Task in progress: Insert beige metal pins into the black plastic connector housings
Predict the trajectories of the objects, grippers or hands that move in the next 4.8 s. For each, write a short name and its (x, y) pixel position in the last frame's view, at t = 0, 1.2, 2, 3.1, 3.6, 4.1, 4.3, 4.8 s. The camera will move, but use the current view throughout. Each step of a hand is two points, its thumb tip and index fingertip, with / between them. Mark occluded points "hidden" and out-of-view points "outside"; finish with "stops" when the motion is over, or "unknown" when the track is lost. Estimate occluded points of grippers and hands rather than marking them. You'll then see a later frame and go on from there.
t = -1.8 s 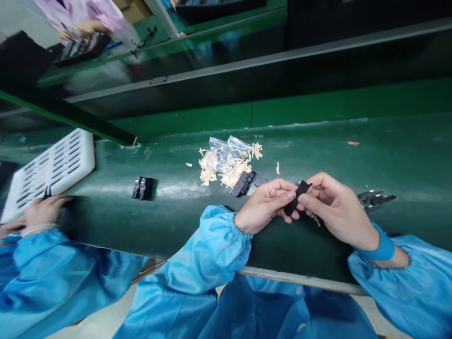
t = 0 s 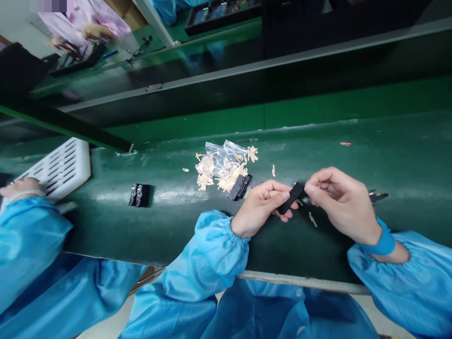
black plastic connector housing: (290, 198) (292, 197) (292, 208) (289, 199) (289, 199) (289, 197) (287, 190) (289, 193)
left hand: (293, 193)/(291, 194) (291, 193)/(292, 194) (295, 201)/(292, 204) (291, 192)/(290, 198) (293, 193)/(290, 196) (291, 190)/(291, 193) (285, 186)/(285, 185) (286, 192)/(289, 188)
right hand: (305, 187)/(310, 188) (309, 178)/(303, 181) (302, 192)/(292, 205) (300, 196)/(286, 189) (299, 194)/(286, 190) (301, 193)/(286, 183) (300, 191)/(296, 181) (295, 192)/(301, 193)

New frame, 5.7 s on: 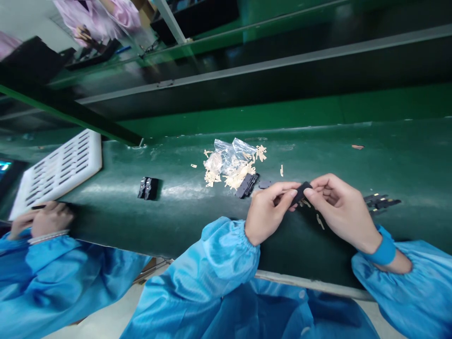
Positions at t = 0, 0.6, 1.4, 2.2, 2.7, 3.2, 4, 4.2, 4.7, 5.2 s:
black plastic connector housing: (298, 194) (300, 194) (296, 191) (343, 109) stops
black plastic connector housing: hidden hidden hidden (270, 185) (291, 190) (292, 186) (280, 185) (282, 188) (287, 191) (282, 188)
small black and gold pin insert with beige tab: hidden hidden hidden hidden (349, 210) (334, 196) (297, 188) (301, 186) (301, 189) (302, 192)
left hand: (297, 191)/(301, 186) (297, 193)/(303, 187) (283, 176)/(289, 173) (274, 188)/(272, 187) (294, 195)/(292, 193) (291, 191)/(295, 190) (284, 190)/(282, 195) (287, 190)/(281, 198) (298, 195)/(298, 191) (296, 192)/(298, 184)
right hand: (303, 190)/(309, 193) (300, 194)/(306, 200) (316, 178)/(323, 179) (370, 159)/(366, 159) (354, 220)/(341, 218) (338, 197)/(339, 196) (300, 189)/(302, 194) (304, 185)/(308, 189) (302, 190)/(307, 192) (308, 197)/(307, 197)

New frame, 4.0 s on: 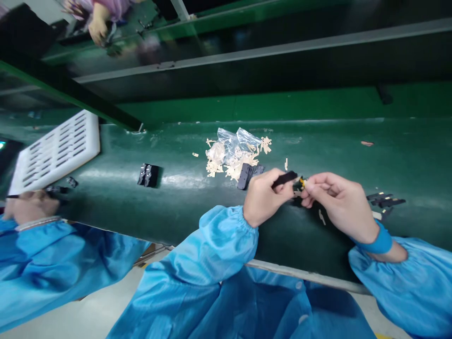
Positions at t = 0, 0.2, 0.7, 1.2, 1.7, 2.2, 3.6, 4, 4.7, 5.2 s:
black plastic connector housing: (284, 179) (285, 182) (290, 185) (286, 182) (290, 186) (282, 178) (301, 179) stops
small black and gold pin insert with beige tab: (302, 183) (305, 180) (305, 184) (305, 186) (304, 187) (315, 177) (314, 180) stops
left hand: (288, 184)/(285, 188) (290, 184)/(284, 192) (301, 190)/(301, 185) (300, 187)/(302, 179) (296, 191)/(298, 188) (293, 182)/(291, 181) (307, 188)/(305, 181) (310, 191)/(311, 185) (308, 192)/(311, 184) (306, 192)/(311, 184)
right hand: (306, 184)/(306, 189) (309, 180)/(312, 184) (307, 184)/(311, 187) (312, 193)/(311, 192) (307, 188)/(305, 190) (323, 178)/(321, 180) (309, 182)/(315, 187) (310, 181)/(314, 184) stops

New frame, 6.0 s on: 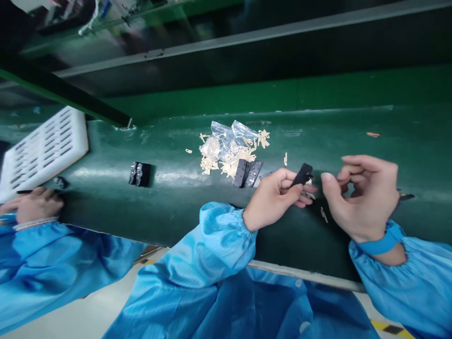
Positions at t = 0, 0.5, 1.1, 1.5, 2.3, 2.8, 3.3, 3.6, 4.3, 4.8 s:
right hand: (319, 177)/(340, 158) (320, 180)/(321, 172) (310, 183)/(315, 183) (312, 181)/(316, 185) (313, 180)/(317, 185) (333, 173)/(336, 162) (313, 182)/(309, 176) (311, 187)/(307, 178) (310, 187)/(308, 189) (313, 184)/(316, 191)

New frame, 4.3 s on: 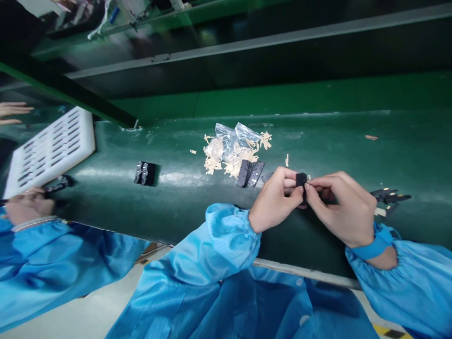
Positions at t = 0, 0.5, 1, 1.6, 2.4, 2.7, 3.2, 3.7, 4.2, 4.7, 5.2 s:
black plastic connector housing: (301, 185) (305, 184) (307, 182) (306, 184) (308, 186) (304, 188) (307, 194) (306, 194) (307, 195) stops
left hand: (312, 189)/(299, 182) (312, 191)/(301, 185) (307, 189)/(304, 183) (312, 186)/(303, 185) (316, 189)/(306, 186) (316, 189)/(304, 186) (310, 193)/(302, 190) (309, 191)/(303, 191) stops
right hand: (310, 187)/(308, 188) (313, 184)/(316, 190) (314, 184)/(317, 188) (325, 176)/(332, 167) (315, 181)/(321, 186) (313, 182)/(319, 183) (319, 189)/(316, 185) (320, 190)/(320, 188) (331, 182)/(332, 189) (327, 179)/(329, 186) (327, 178)/(328, 185)

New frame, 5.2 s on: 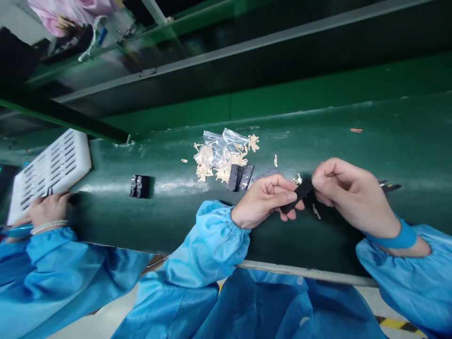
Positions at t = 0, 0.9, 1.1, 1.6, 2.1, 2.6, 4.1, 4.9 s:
black plastic connector housing: (296, 197) (306, 209) (312, 210) (294, 195) (287, 189) (315, 154) (377, 78) (377, 78)
small pin insert with beige tabs: hidden hidden hidden hidden hidden hidden (359, 186) (354, 178)
left hand: (302, 195)/(294, 193) (301, 203)/(294, 199) (303, 207)/(294, 203) (300, 193)/(292, 189) (301, 187)/(290, 185) (267, 163)/(274, 165) (283, 186)/(287, 183) (284, 187)/(288, 186)
right hand: (311, 176)/(315, 182) (313, 192)/(305, 204) (309, 187)/(303, 207) (295, 197)/(289, 179) (324, 164)/(305, 167) (336, 155)/(339, 153) (362, 186)/(366, 195) (347, 181)/(362, 185)

